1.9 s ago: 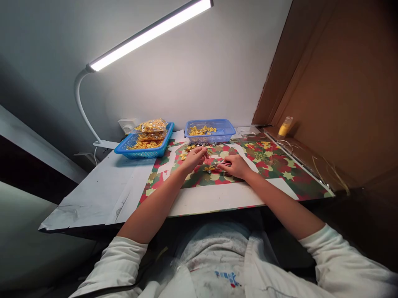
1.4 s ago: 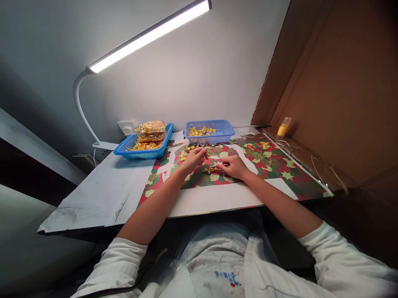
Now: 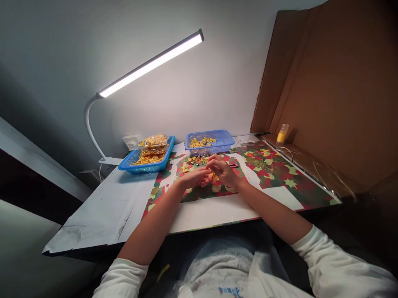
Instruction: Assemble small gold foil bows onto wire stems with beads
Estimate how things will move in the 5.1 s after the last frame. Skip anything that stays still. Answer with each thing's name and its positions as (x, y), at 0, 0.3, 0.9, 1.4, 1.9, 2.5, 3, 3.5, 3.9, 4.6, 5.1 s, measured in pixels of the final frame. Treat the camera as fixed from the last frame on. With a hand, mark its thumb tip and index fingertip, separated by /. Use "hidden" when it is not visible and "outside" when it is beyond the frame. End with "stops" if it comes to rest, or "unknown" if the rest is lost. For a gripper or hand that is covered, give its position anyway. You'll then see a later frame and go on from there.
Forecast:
small dark snips with red handles: (233, 166) (233, 166) (233, 166) (233, 166) (233, 166) (233, 166) (228, 161) (225, 154) (218, 161) stops
small gold foil bow: (211, 176) (208, 168) (210, 165) (211, 166) (211, 165) (210, 165) (207, 169) (207, 168) (207, 168) (208, 166) (208, 164)
left hand: (213, 173)/(210, 175) (211, 166)/(209, 167) (210, 166)/(210, 161) (207, 167)/(209, 164) (207, 163)/(205, 164) (209, 165)/(203, 172) (208, 163)/(207, 171) stops
right hand: (209, 166)/(207, 172) (211, 165)/(209, 164) (212, 166)/(213, 165) (214, 168)/(217, 172) (215, 168)/(217, 172) (214, 168)/(218, 171) (220, 167)/(223, 163) (226, 158)/(228, 161) (214, 165)/(223, 169) stops

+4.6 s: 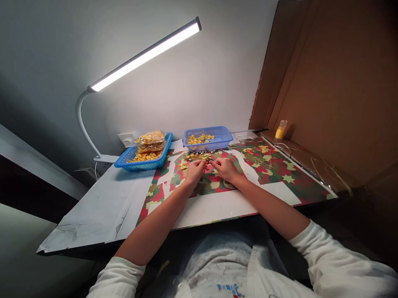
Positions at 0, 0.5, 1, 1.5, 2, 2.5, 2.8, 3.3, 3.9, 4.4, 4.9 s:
small dark snips with red handles: (214, 159) (213, 158) (216, 155) (228, 150) (224, 154) (221, 155) (218, 158) (217, 159) (217, 159) (217, 160) (220, 156)
left hand: (208, 159)/(207, 168) (206, 160)/(206, 168) (203, 159)/(204, 163) (215, 164)/(213, 170) (216, 167)/(215, 173) (212, 162)/(211, 171) (211, 163)/(209, 172) (213, 164)/(209, 173) (212, 163)/(208, 173) (213, 164)/(207, 175) (209, 162)/(209, 170)
right hand: (210, 161)/(219, 169) (211, 160)/(220, 167) (216, 157)/(224, 164) (216, 155)/(225, 157) (213, 162)/(224, 161) (218, 156)/(225, 164) (215, 160)/(224, 168) (215, 160)/(224, 168) (215, 160)/(225, 167) (215, 161)/(223, 168) (218, 157)/(226, 165)

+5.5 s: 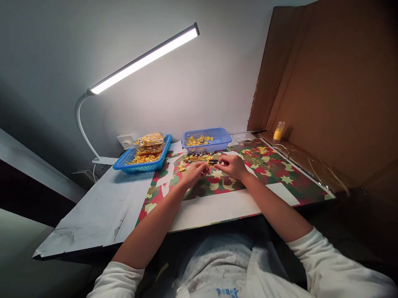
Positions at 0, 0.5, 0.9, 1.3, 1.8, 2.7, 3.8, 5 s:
small dark snips with red handles: (217, 162) (219, 163) (219, 164) (220, 158) (224, 162) (222, 160) hidden (228, 164)
small gold foil bow: (207, 168) (210, 168) (210, 168) (207, 166) (199, 141) hidden hidden hidden
left hand: (209, 164)/(207, 173) (210, 165)/(208, 176) (210, 165)/(209, 176) (209, 164)/(208, 174) (199, 134)/(201, 142) (198, 172)/(193, 174) (196, 162)/(194, 167) (182, 149)/(185, 156)
right hand: (214, 165)/(220, 166) (213, 165)/(218, 166) (214, 166)/(217, 167) (216, 160)/(222, 164) (219, 162)/(224, 165) (218, 163)/(218, 163) (215, 157)/(216, 161) (210, 174)/(213, 178)

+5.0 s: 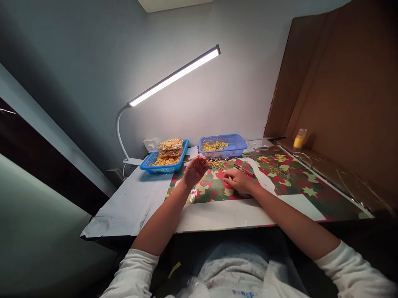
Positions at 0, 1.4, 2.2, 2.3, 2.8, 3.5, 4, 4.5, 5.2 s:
left hand: (200, 153)/(202, 160) (222, 172)/(220, 176) unknown
right hand: (225, 179)/(228, 183) (224, 169)/(224, 171) (222, 176)/(222, 179) (222, 175)/(222, 178) (222, 175)/(222, 178) (219, 175)/(221, 176) (221, 174)/(223, 176) stops

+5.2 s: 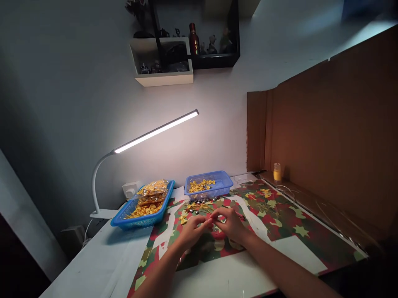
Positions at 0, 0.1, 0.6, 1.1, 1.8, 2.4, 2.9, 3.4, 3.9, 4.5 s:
left hand: (212, 220)/(213, 228) (212, 218)/(211, 229) (206, 213)/(209, 218) (210, 217)/(212, 221) (211, 225)/(210, 230) (210, 218)/(207, 223) (209, 216)/(207, 221) (210, 215)/(208, 218) (209, 220)/(206, 226) (207, 221)/(206, 226)

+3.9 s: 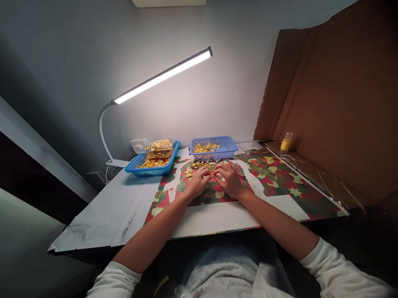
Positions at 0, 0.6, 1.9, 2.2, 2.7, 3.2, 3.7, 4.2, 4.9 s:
left hand: (210, 175)/(208, 180) (209, 176)/(208, 180) (208, 174)/(206, 180) (208, 172)/(201, 177) (203, 168)/(197, 173) (205, 169)/(199, 174) (209, 169)/(203, 177) (207, 169)/(199, 176) (203, 168)/(196, 175)
right hand: (214, 175)/(213, 177) (214, 175)/(215, 176) (211, 177)/(214, 179) (212, 176)/(217, 178) (212, 178)/(216, 179) (213, 185)/(215, 182) (210, 177)/(209, 179) (214, 178)/(214, 182) (216, 177)/(216, 182)

